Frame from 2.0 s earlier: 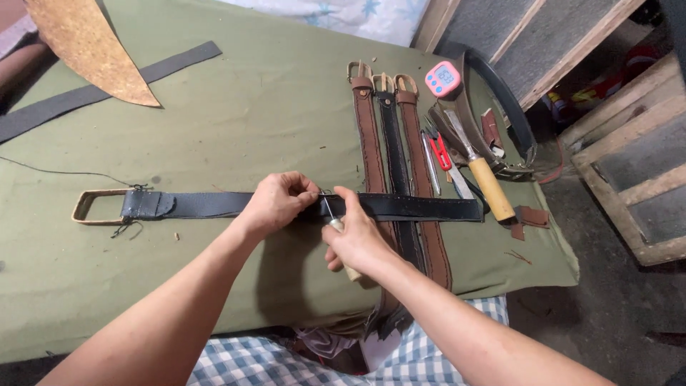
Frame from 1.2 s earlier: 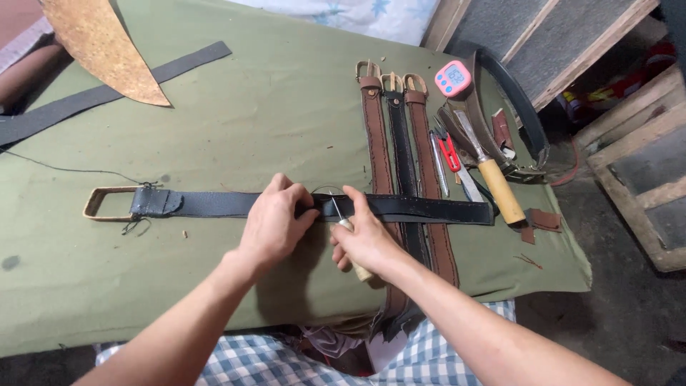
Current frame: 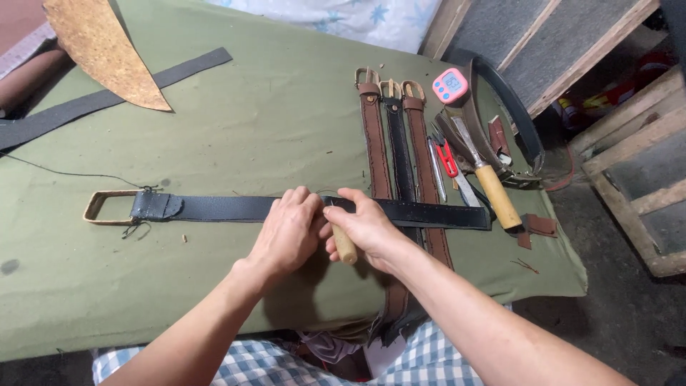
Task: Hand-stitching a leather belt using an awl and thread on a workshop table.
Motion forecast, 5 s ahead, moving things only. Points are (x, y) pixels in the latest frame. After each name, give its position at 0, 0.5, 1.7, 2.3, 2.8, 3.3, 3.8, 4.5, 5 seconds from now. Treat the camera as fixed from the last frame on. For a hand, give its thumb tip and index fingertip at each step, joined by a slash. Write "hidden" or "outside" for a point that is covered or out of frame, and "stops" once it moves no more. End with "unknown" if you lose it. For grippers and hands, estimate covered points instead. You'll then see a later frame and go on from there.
left hand: (322, 225)/(316, 221) (320, 191)/(323, 181) (325, 206)/(322, 205) (324, 207)/(322, 206) (319, 193)/(319, 187) (322, 196)/(320, 193) (321, 197)/(317, 195) (318, 191)/(319, 182) (327, 209)/(324, 202)
right hand: (326, 209)/(342, 195) (335, 233)/(345, 198) (336, 229)/(345, 191) (332, 233)/(347, 191) (331, 236)/(338, 212) (330, 239)/(340, 213) (335, 239)/(346, 210) (338, 237)/(351, 196) (338, 231)/(350, 195)

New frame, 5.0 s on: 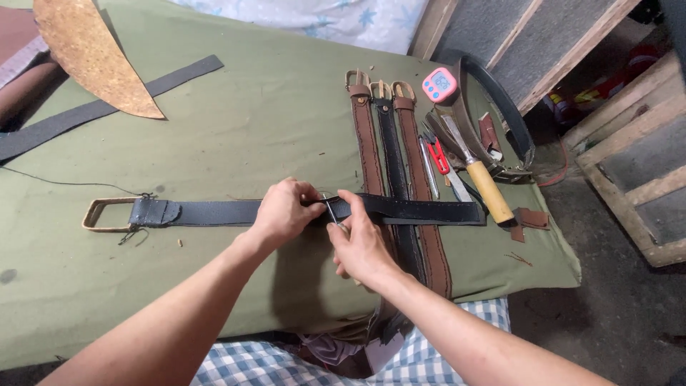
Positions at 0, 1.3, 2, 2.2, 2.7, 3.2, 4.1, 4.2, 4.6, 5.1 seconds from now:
left hand: (321, 209)/(319, 202) (324, 209)/(322, 208) (317, 195)/(322, 188) (322, 193)/(321, 188) (312, 197)/(308, 195) (333, 193)/(332, 185) (317, 202)/(317, 198) stops
right hand: (332, 228)/(342, 194) (334, 221)/(338, 199) (336, 226)/(338, 199) (336, 225)/(338, 199) (335, 229)/(339, 197) (333, 230)/(338, 199) (331, 226)/(335, 211) (331, 227)/(332, 210) (332, 227)/(329, 209) (336, 232)/(331, 203)

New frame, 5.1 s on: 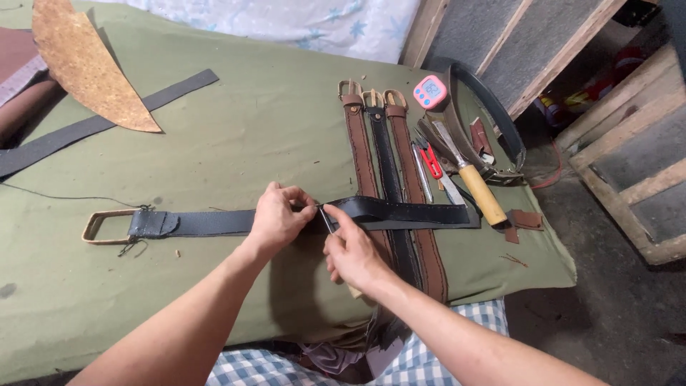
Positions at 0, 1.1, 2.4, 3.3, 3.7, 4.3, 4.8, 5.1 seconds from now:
wooden-handled stitching awl: (339, 252) (347, 257) (352, 238) (354, 243) (347, 239) (348, 240) stops
right hand: (332, 237)/(327, 209) (329, 224)/(327, 213) (326, 213)/(327, 215) (326, 215)/(330, 219) (321, 214)/(324, 217) (323, 214)/(325, 216) (321, 211)/(325, 218) (326, 218)/(326, 222)

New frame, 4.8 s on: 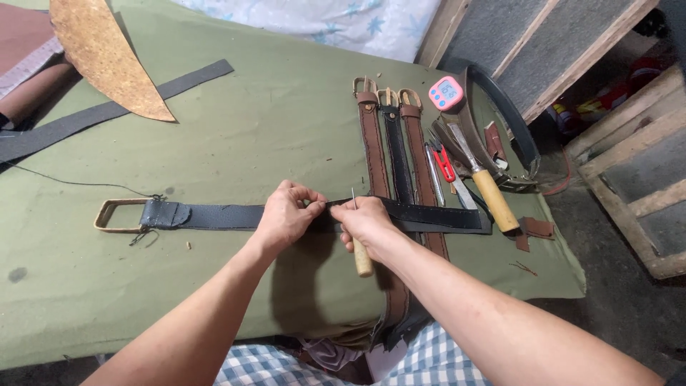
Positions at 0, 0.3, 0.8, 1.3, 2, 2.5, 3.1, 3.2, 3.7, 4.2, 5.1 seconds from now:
wooden-handled stitching awl: (360, 241) (362, 242) (365, 244) (442, 217) (456, 194) stops
left hand: (322, 208)/(322, 203) (321, 208)/(321, 203) (321, 207)/(322, 204) (324, 207)/(323, 203) (282, 174)/(283, 162) (278, 194)/(287, 187) (308, 201)/(313, 194) (317, 210)/(320, 201) (319, 211)/(317, 208) (329, 224)/(327, 223) (321, 215)/(325, 208)
right hand: (333, 208)/(337, 215) (337, 216)/(338, 220) (343, 215)/(343, 218) (427, 189)/(432, 176) (376, 175)/(377, 159) (376, 190)/(376, 181) (370, 218)/(360, 214) (366, 216)/(358, 212) (364, 221)/(356, 215) (363, 222)/(355, 218) (336, 222)/(347, 224)

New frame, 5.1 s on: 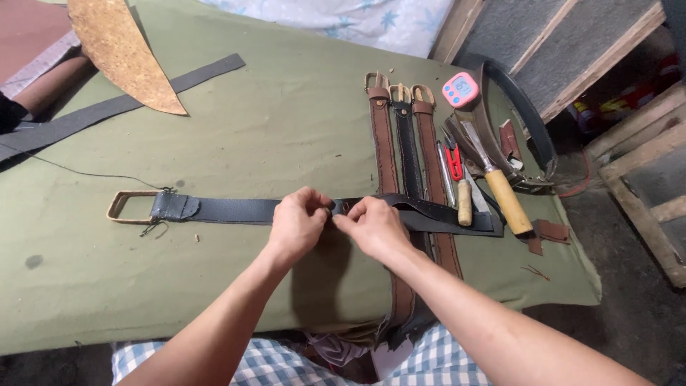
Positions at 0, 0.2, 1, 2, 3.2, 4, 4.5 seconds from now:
thin brown stitching thread: (341, 207) (344, 208) (364, 199) (340, 189) (343, 192) (345, 205) (343, 205)
left hand: (324, 212)/(329, 205) (331, 217)/(333, 209) (342, 217)/(336, 206) (328, 207)/(329, 209) stops
right hand: (338, 219)/(350, 221) (349, 221)/(352, 223) (389, 189)/(387, 185) (352, 174)/(348, 162) (352, 179)/(354, 184) (359, 210)/(358, 217) (355, 212)/(354, 221)

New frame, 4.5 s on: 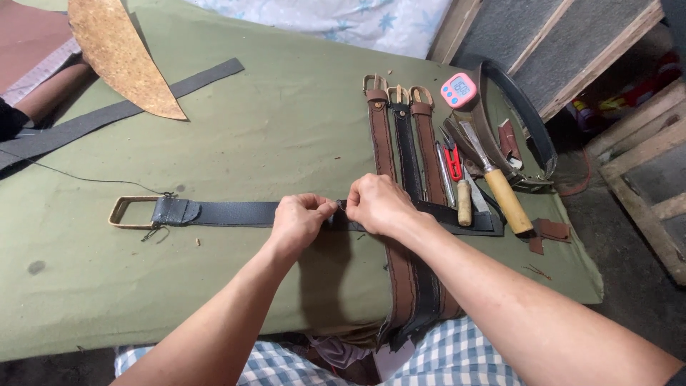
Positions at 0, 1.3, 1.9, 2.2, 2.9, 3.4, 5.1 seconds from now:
left hand: (333, 208)/(332, 210) (334, 209)/(334, 209) (336, 199)/(332, 205) (330, 200)/(327, 206) (299, 185)/(295, 191) (232, 186)/(233, 197) (263, 186)/(268, 190)
right hand: (355, 211)/(355, 220) (344, 207)/(340, 206) (346, 200)/(342, 204) (375, 203)/(376, 209) (378, 225)/(378, 217) (383, 227)/(376, 213) (598, 63)/(612, 59)

